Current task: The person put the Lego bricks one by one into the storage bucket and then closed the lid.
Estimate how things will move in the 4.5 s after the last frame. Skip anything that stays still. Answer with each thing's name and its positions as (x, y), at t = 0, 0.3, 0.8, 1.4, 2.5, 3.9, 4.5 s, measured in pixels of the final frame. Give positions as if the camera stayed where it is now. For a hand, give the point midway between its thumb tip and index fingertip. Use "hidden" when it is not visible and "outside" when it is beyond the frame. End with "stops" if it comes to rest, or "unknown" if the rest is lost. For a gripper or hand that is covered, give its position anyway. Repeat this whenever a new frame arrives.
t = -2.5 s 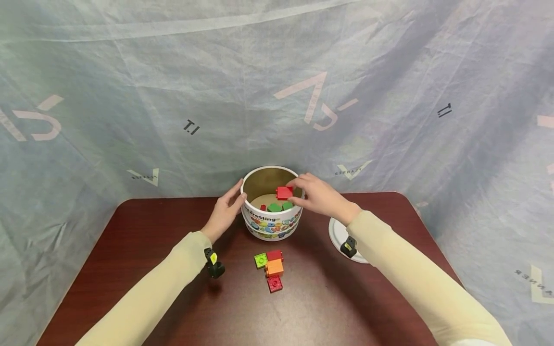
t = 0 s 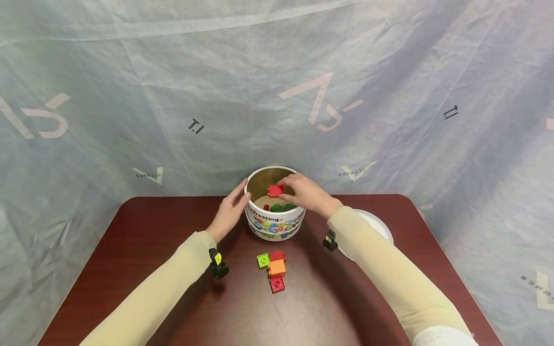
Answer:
red Lego brick: (275, 191) (274, 191) (274, 192) (274, 193) (264, 208) stops
right hand: (279, 192) (279, 192) (278, 194) (279, 195) (281, 193) (295, 231) (288, 255)

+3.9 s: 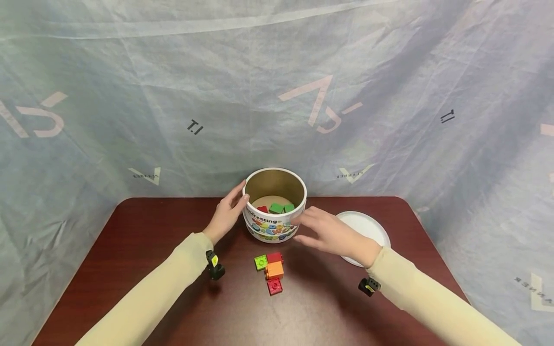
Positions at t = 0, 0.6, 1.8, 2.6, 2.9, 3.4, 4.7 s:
orange Lego brick: (274, 269) (274, 269) (274, 269) (274, 269) (274, 269) (274, 270) (286, 254)
right hand: (293, 232) (286, 257) (281, 270) (278, 274) (279, 271) (278, 271) (291, 254)

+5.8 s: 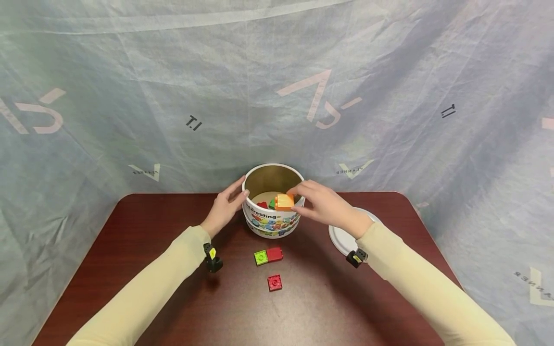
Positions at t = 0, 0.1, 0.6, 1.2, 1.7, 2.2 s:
orange Lego brick: (285, 202) (284, 200) (279, 193) (281, 188) (279, 186) (276, 185)
right hand: (290, 203) (290, 201) (286, 194) (287, 188) (284, 186) (281, 186)

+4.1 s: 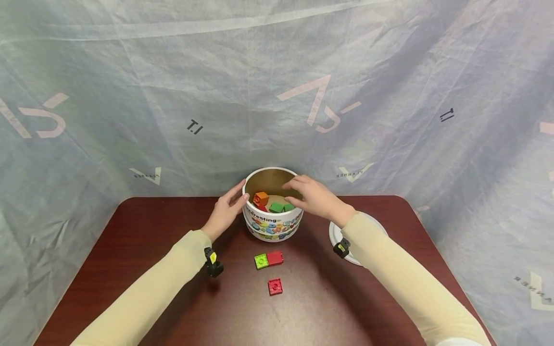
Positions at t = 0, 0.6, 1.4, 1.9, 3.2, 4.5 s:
right hand: (285, 195) (291, 209) (295, 233) (293, 252) (286, 285) (277, 288)

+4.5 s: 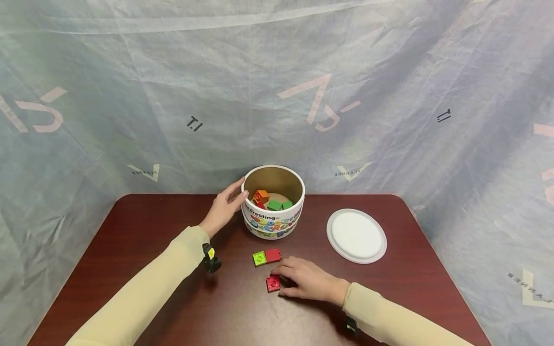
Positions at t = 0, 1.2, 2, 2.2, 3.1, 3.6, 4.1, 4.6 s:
flat red square Lego brick: (273, 284) (274, 283) (276, 283) (279, 278) (288, 225) (288, 205) (284, 194) (281, 191)
right hand: (275, 286) (274, 285) (279, 283) (282, 280) (291, 226) (292, 206) (288, 196) (284, 193)

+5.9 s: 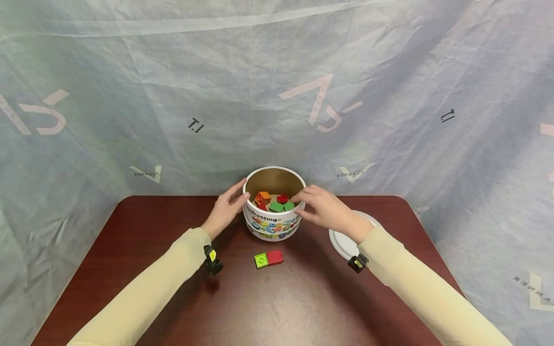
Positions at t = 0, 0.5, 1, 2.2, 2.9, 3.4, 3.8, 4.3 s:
right hand: (294, 208) (298, 219) (294, 239) (283, 255) (278, 256) (276, 257) (278, 258) (281, 258)

